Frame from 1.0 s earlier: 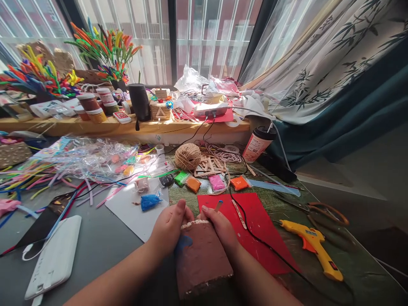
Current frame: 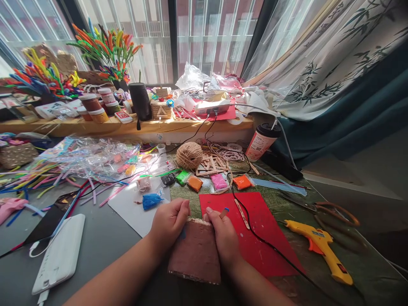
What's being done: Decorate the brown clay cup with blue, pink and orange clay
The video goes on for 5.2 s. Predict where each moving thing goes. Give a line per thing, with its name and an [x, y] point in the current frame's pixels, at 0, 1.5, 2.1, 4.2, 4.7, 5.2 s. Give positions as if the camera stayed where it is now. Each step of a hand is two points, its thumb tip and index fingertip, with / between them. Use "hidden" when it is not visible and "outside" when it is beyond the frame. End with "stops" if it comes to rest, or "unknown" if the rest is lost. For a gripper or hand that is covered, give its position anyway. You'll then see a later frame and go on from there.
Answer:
brown clay cup with blue band: [196, 252] [211, 246] [212, 251] [216, 242] [220, 242] [207, 241]
wooden craft stick: [223, 213] [225, 199] [231, 201] hidden hidden hidden
left hand: [189, 202]/[185, 220] [192, 208]/[195, 224] [212, 243]/[194, 234] [191, 202]/[196, 220] [206, 234]/[203, 228] [193, 227]/[189, 222]
right hand: [204, 205]/[208, 226] [215, 192]/[216, 216] [214, 197]/[220, 220] unknown

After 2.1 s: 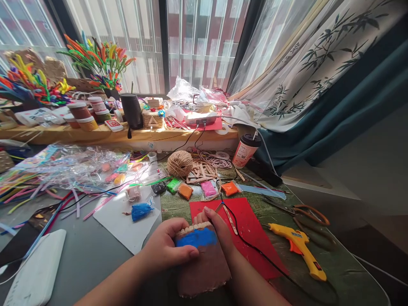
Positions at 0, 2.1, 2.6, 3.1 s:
brown clay cup with blue band: [201, 259] [205, 250] [208, 248] [196, 250]
left hand: [201, 251]/[184, 244] [180, 211]/[186, 229] [195, 241]/[192, 236] [183, 235]/[179, 231]

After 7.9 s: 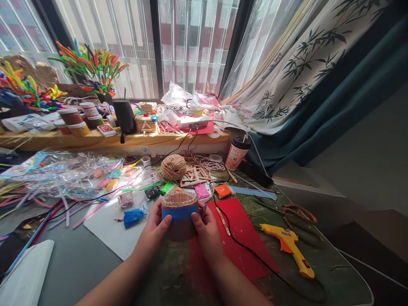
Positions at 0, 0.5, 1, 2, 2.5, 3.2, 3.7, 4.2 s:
brown clay cup with blue band: [180, 214] [178, 220] [176, 222] [174, 219] [173, 225] [179, 227] stops
bag of pink clay: [202, 191] [202, 191] [202, 191] [202, 191] [202, 191] [202, 191] [199, 191] [210, 200]
wooden craft stick: [203, 211] [203, 212] [202, 212] [202, 213] [202, 220] [215, 225] [220, 235] [220, 235]
left hand: [171, 213]/[169, 198] [176, 222]/[170, 199] [177, 230]/[170, 196] [153, 207]/[175, 208] [162, 221]/[161, 208] [185, 245]/[177, 237] [177, 233]/[179, 237] [180, 232]/[183, 230]
right hand: [191, 212]/[191, 202] [190, 214]/[190, 204] [183, 226]/[190, 207] [195, 210]/[188, 202] [194, 211]/[187, 207] [214, 223]/[210, 220] [206, 199]/[202, 204] [214, 190]/[215, 191]

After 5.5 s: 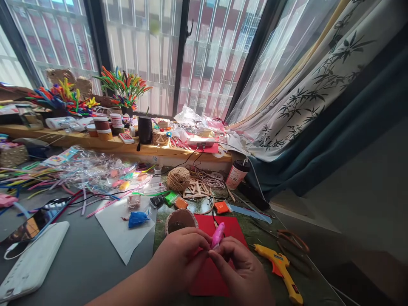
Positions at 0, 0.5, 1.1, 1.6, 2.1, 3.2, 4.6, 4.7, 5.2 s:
bag of pink clay: [218, 235] [221, 258] [214, 292] [186, 245] [163, 217] [163, 232] [157, 213] [157, 219] [155, 211]
wooden craft stick: [217, 244] [217, 244] [217, 244] [217, 242] [211, 230] [177, 237] [211, 236] [212, 241] [206, 253]
small piece of pink clay: hidden hidden hidden hidden hidden hidden [209, 226] [210, 230] [203, 247]
left hand: [205, 251]/[212, 259] [214, 276]/[221, 278] outside/[206, 290] [196, 248]/[194, 234] [173, 219]/[172, 209] [179, 239]/[176, 226] [155, 219]/[162, 208] [152, 223]/[166, 207] [182, 235]/[171, 239]
right hand: [210, 250]/[215, 261] [222, 274]/[232, 288] [214, 297]/[213, 302] [220, 250]/[213, 245] [217, 236]/[210, 232] [181, 242]/[174, 251] [214, 232]/[209, 234] [214, 237]/[209, 237] [209, 250]/[207, 254]

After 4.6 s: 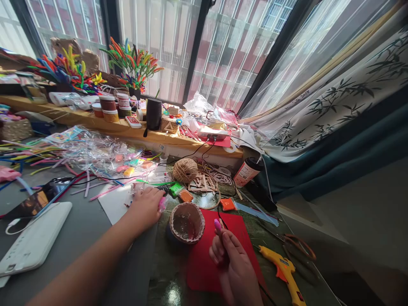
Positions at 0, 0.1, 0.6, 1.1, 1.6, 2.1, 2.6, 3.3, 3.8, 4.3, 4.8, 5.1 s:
wooden craft stick: [221, 236] [221, 241] [213, 252] [200, 240] [195, 240] [198, 239] [196, 237] [197, 230] [196, 230] [199, 236] [203, 236] [200, 240]
small piece of pink clay: [217, 224] [218, 229] [209, 245] [191, 232] [187, 234] [188, 235] [184, 243] [188, 243] [188, 244] [187, 244] [184, 241] [185, 240]
left hand: [158, 208]/[166, 198] [155, 213]/[170, 197] [187, 230]/[175, 232] [187, 216]/[174, 223] [188, 237]/[183, 224] [189, 235]/[187, 222] [186, 250]/[194, 221] [188, 247]/[187, 230] [188, 248]/[186, 232] [187, 245]/[180, 236] [188, 231]/[190, 223] [188, 220]/[187, 228]
right hand: [224, 232]/[216, 232] [223, 237]/[216, 235] [216, 249]/[213, 251] [203, 241]/[199, 242] [199, 242]/[197, 247] [204, 243]/[199, 248] [204, 229]/[208, 232] [205, 213]/[208, 223] [204, 212]/[206, 221] [208, 238]/[205, 242] [213, 230]/[216, 238] [206, 242]/[203, 247]

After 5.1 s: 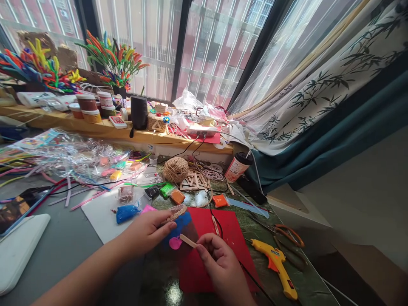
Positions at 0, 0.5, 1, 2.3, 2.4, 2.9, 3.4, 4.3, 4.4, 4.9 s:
wooden craft stick: [190, 242] [182, 243] [181, 244] [171, 249] [172, 249] [173, 254] [194, 235] [187, 237] [189, 237] [192, 233]
small piece of pink clay: [175, 243] [178, 238] [181, 235] [178, 233] [178, 233] [180, 233] [177, 231] [178, 237] stops
left hand: [177, 222]/[178, 230] [177, 218]/[166, 232] [179, 217]/[170, 230] [178, 213]/[166, 225] [178, 213]/[167, 225] [182, 241]/[171, 225] [180, 245]/[170, 222] [178, 252]/[174, 224] stops
right hand: [196, 243]/[195, 248] [186, 253]/[182, 270] [186, 250]/[183, 268] [175, 256]/[174, 277] [175, 256]/[175, 277] [175, 262]/[173, 277] [198, 246]/[193, 263] [195, 236]/[196, 254] [196, 234]/[197, 253] [200, 231]/[200, 249]

